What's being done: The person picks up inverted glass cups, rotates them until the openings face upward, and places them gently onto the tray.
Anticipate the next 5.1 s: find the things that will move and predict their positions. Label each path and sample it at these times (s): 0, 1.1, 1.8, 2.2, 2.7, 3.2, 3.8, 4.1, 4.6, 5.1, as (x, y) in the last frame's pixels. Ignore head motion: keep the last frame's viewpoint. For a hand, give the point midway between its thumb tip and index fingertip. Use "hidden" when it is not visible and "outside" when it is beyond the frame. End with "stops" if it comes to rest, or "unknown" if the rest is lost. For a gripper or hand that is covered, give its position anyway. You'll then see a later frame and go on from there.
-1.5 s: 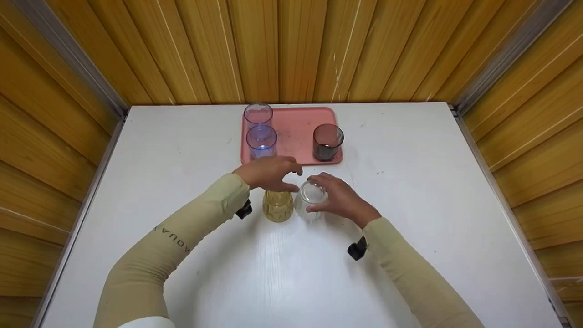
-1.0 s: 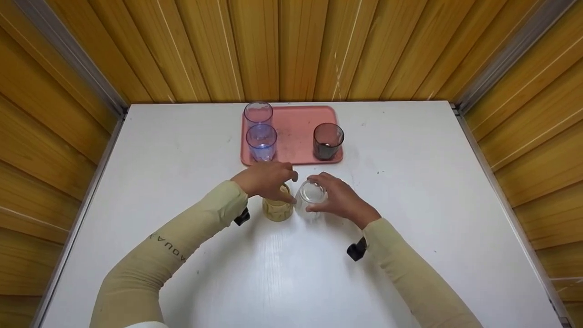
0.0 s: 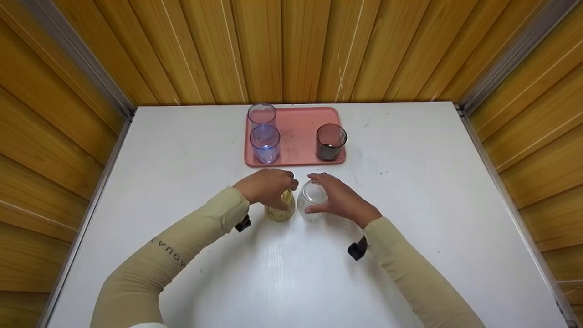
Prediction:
yellow glass cup: (281, 205) (282, 191) (287, 186) (290, 184) (299, 181) (303, 180) (306, 181) (305, 179) (303, 173) (300, 167)
left hand: (295, 204) (294, 188) (300, 184) (301, 182) (302, 179) (304, 181) (307, 183) (305, 180) (304, 174) (303, 171)
right hand: (312, 196) (304, 191) (296, 188) (296, 187) (302, 184) (308, 184) (314, 182) (315, 179) (316, 172) (319, 163)

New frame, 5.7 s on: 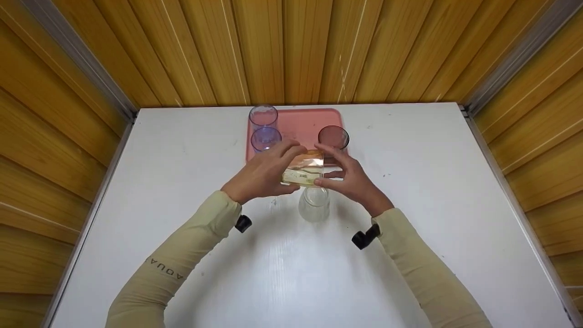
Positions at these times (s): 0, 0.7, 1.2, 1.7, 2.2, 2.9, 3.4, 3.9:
yellow glass cup: (303, 168) (321, 152) (335, 139) (344, 133) (350, 129) (349, 122) (347, 118) (343, 113)
clear glass cup: (314, 204) (314, 204) (314, 204) (317, 201) (313, 201) (285, 200) stops
left hand: (308, 173) (314, 166) (324, 186) (334, 204) (326, 206) (295, 198) stops
right hand: (320, 165) (338, 152) (350, 141) (357, 136) (361, 131) (360, 123) (356, 117) (351, 112)

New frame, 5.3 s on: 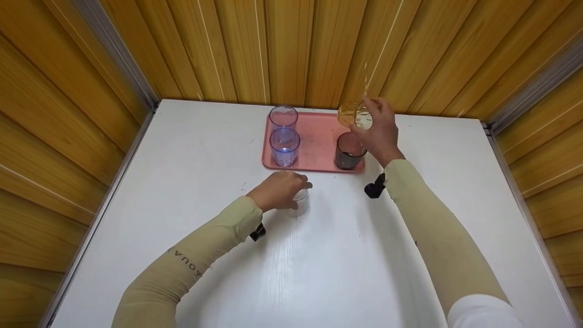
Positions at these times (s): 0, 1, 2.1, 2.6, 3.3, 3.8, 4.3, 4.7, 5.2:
clear glass cup: (299, 198) (300, 199) (300, 199) (300, 199) (299, 199) (298, 199) (299, 193) (301, 190) (302, 184)
left hand: (308, 201) (309, 203) (308, 203) (308, 202) (309, 203) (308, 200) (309, 193) (312, 189) (314, 181)
right hand: (360, 112) (355, 112) (353, 116) (350, 118) (353, 116) (353, 119) (355, 125) (347, 131) (341, 140)

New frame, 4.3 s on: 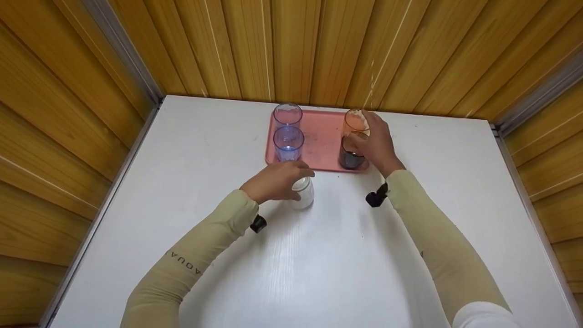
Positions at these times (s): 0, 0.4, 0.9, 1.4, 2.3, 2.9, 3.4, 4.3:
clear glass cup: (302, 192) (303, 189) (305, 183) (308, 177) (322, 173) (325, 172) (326, 173) (330, 177)
left hand: (312, 192) (315, 189) (317, 180) (318, 176) (327, 170) (326, 167) (328, 177) (340, 186)
right hand: (360, 124) (352, 129) (345, 139) (337, 155) (327, 177) (330, 177) stops

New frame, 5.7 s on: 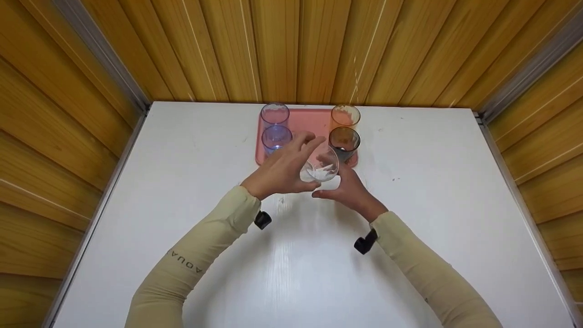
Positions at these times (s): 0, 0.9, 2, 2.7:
clear glass cup: (320, 165) (317, 170) (317, 166) (314, 150)
left hand: (328, 165) (334, 173) (332, 170) (329, 153)
right hand: (320, 176) (318, 176) (328, 176) (335, 178)

